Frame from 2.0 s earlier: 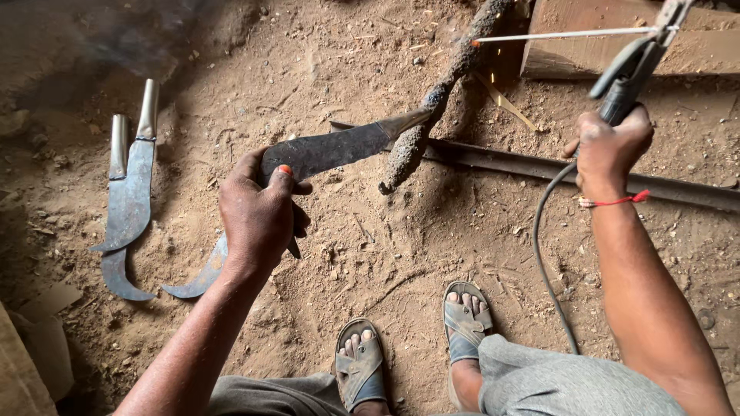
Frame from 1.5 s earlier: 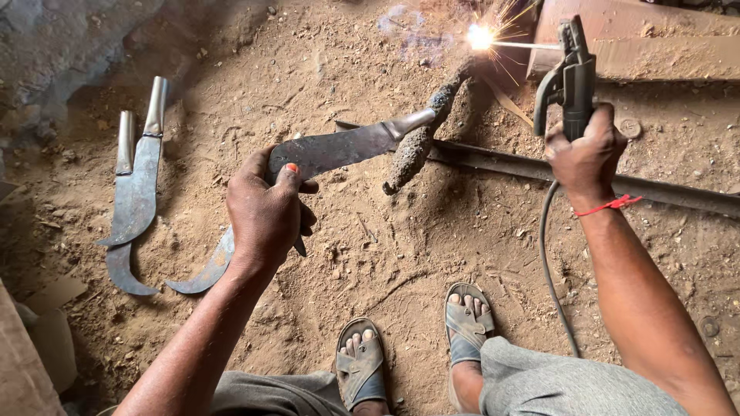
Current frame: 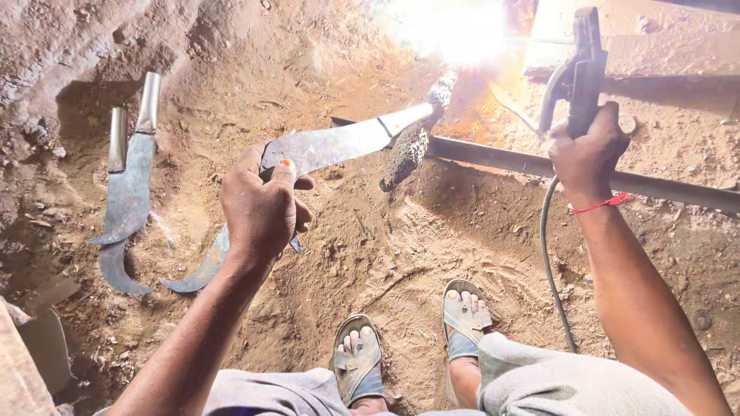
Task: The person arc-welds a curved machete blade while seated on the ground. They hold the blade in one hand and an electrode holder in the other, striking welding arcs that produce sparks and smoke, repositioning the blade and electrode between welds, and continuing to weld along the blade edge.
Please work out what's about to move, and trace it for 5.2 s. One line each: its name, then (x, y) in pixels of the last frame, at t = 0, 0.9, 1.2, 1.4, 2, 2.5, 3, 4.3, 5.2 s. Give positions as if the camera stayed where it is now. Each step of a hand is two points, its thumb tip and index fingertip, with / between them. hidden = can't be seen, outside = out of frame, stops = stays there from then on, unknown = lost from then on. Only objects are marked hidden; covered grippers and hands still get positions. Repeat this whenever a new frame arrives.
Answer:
dark curved machete blade: (327, 148) (317, 127) (328, 132) (322, 134) (309, 143) (281, 152) (267, 167) stops
electrode holder with welding rod: (585, 79) (674, 220) (673, 227) (662, 236) (622, 221) (618, 224) (571, 202) (460, 188) (459, 185)
left hand: (286, 162)/(292, 159) (266, 143)/(276, 127) (278, 143)/(288, 127) (272, 150)/(284, 134) (260, 158)/(275, 146) (224, 169)/(237, 155) (220, 183)/(229, 169) (216, 178)/(227, 167) (220, 176)/(233, 170)
right hand: (565, 121)/(582, 108) (614, 223)/(633, 220) (611, 225)/(628, 226) (606, 236)/(624, 230) (576, 239)/(596, 227) (562, 247)/(577, 222) (538, 250)/(547, 213) (461, 215)/(471, 194) (461, 213)/(472, 196)

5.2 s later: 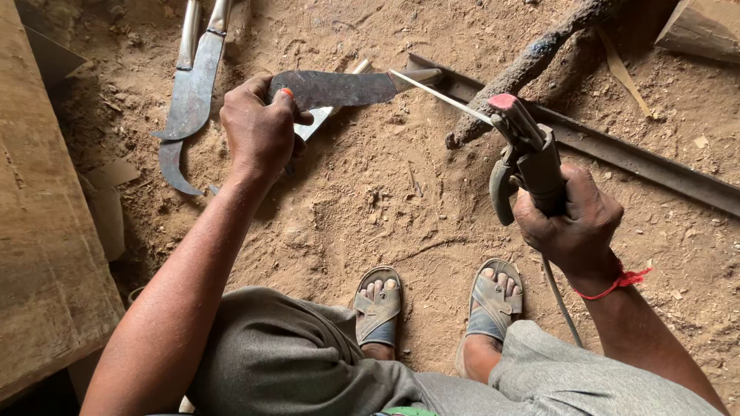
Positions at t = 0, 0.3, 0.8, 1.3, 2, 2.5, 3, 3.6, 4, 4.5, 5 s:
electrode holder with welding rod: (533, 159) (530, 162) (529, 165) (525, 164) (523, 168) stops
left hand: (281, 91)/(295, 89) (281, 91)/(294, 91) (281, 90)/(294, 93) (285, 89)/(290, 104) stops
right hand: (526, 191)/(545, 174) (524, 194)/(543, 176) (524, 194)/(544, 179) (517, 196)/(535, 181) (517, 196)/(536, 188) stops

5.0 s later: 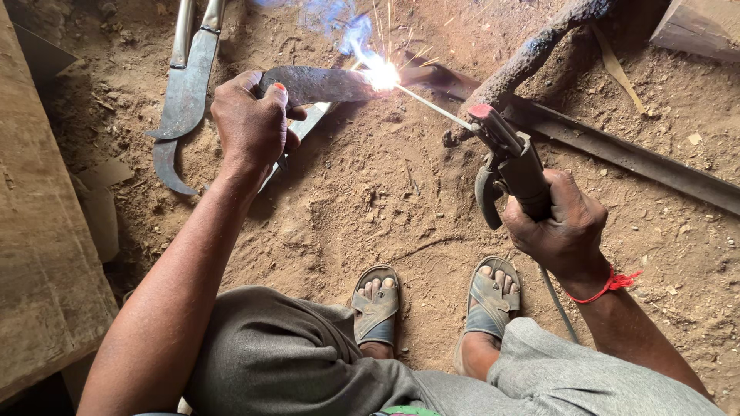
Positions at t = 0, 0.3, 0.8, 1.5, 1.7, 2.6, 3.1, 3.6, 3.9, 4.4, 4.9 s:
electrode holder with welding rod: (517, 168) (517, 168) (517, 169) (516, 169) (516, 170) (515, 170) (513, 170) (514, 170) (513, 170) (512, 168) (530, 161)
left hand: (278, 84)/(287, 96) (277, 85)/(287, 96) (278, 84)/(286, 95) (276, 85)/(286, 97) (277, 84)/(285, 94) (276, 85)/(287, 96) (274, 85)/(286, 95) (275, 84)/(285, 96) (275, 85)/(285, 87) (273, 87)/(287, 84) (266, 91)/(266, 74)

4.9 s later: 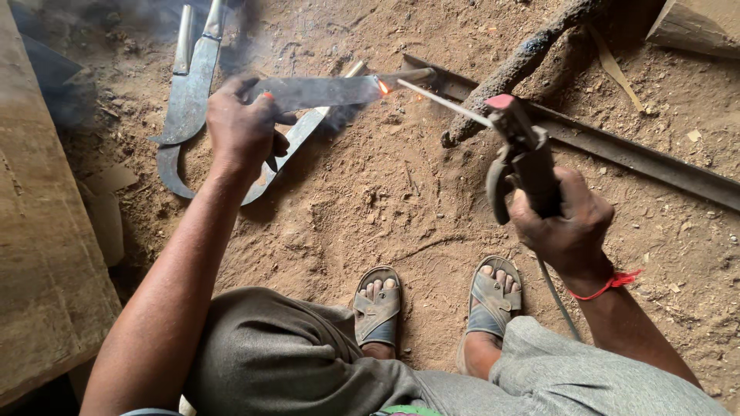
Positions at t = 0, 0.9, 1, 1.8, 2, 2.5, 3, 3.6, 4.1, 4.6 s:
electrode holder with welding rod: (527, 161) (556, 135) (552, 132) (528, 121) (526, 121) (522, 124) (521, 126) (543, 126) (549, 123) (563, 123)
left hand: (266, 97)/(266, 80) (279, 99)/(272, 106) (275, 101)/(265, 110) (266, 102)/(258, 110) (266, 102)/(260, 110) (265, 101)/(258, 108) (264, 99)/(257, 106) (263, 100)/(256, 108) (260, 105)/(253, 112) (269, 93)/(260, 100)
right hand: (522, 190)/(539, 179) (534, 185)/(551, 180) (529, 181)/(549, 178) (508, 168)/(525, 164) (508, 170)/(523, 166) (505, 170)/(523, 166) (505, 176)/(521, 166) (518, 173)/(529, 160) (515, 170)/(530, 157) (521, 171)/(537, 158)

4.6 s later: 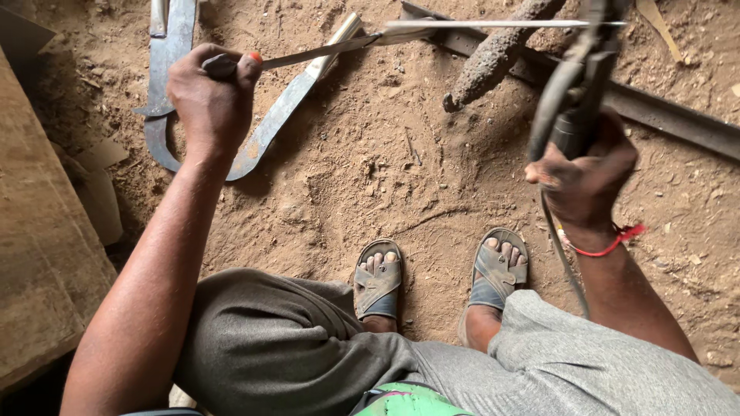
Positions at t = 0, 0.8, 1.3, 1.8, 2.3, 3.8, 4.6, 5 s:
electrode holder with welding rod: (584, 81) (566, 78) (595, 77) (579, 72) (609, 79) (561, 84) (557, 84) (568, 85)
right hand: (531, 139)/(552, 123) (530, 128)/(540, 133) (539, 125)/(547, 131) (540, 131)/(544, 127) (557, 126)/(559, 126) (518, 138)/(537, 131) (521, 136)/(536, 128) (523, 138)/(538, 118)

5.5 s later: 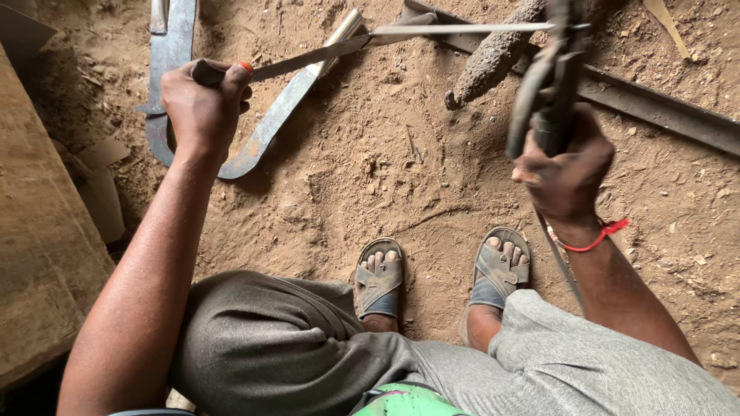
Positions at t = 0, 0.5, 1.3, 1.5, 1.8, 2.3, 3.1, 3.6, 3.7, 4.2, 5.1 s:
dark curved machete blade: (294, 62) (293, 62) (295, 64) (299, 60) (315, 72) (326, 75) (314, 66) (309, 67) (307, 67) (317, 63) (318, 68)
electrode holder with welding rod: (557, 79) (556, 82) (586, 78) (553, 77) (727, 87) (724, 60) (708, 60) outside outside (715, 57) (723, 57)
left hand: (244, 64)/(241, 73) (243, 64)/(240, 74) (246, 65)/(242, 76) (254, 59)/(245, 81) (278, 57)/(278, 82) (274, 54)/(285, 81) (261, 46)/(277, 72) (253, 51)/(266, 73) (251, 51)/(264, 75) (259, 49)/(273, 78) (265, 54)/(277, 83)
right hand: (520, 130)/(537, 117) (519, 134)/(534, 123) (534, 130)/(544, 125) (530, 123)/(537, 124) (653, 134)/(665, 142) (673, 119)/(682, 113) (660, 115)/(674, 115) (710, 111)/(712, 116) (699, 111)/(702, 121) (655, 123)/(672, 118) (671, 115)/(683, 120)

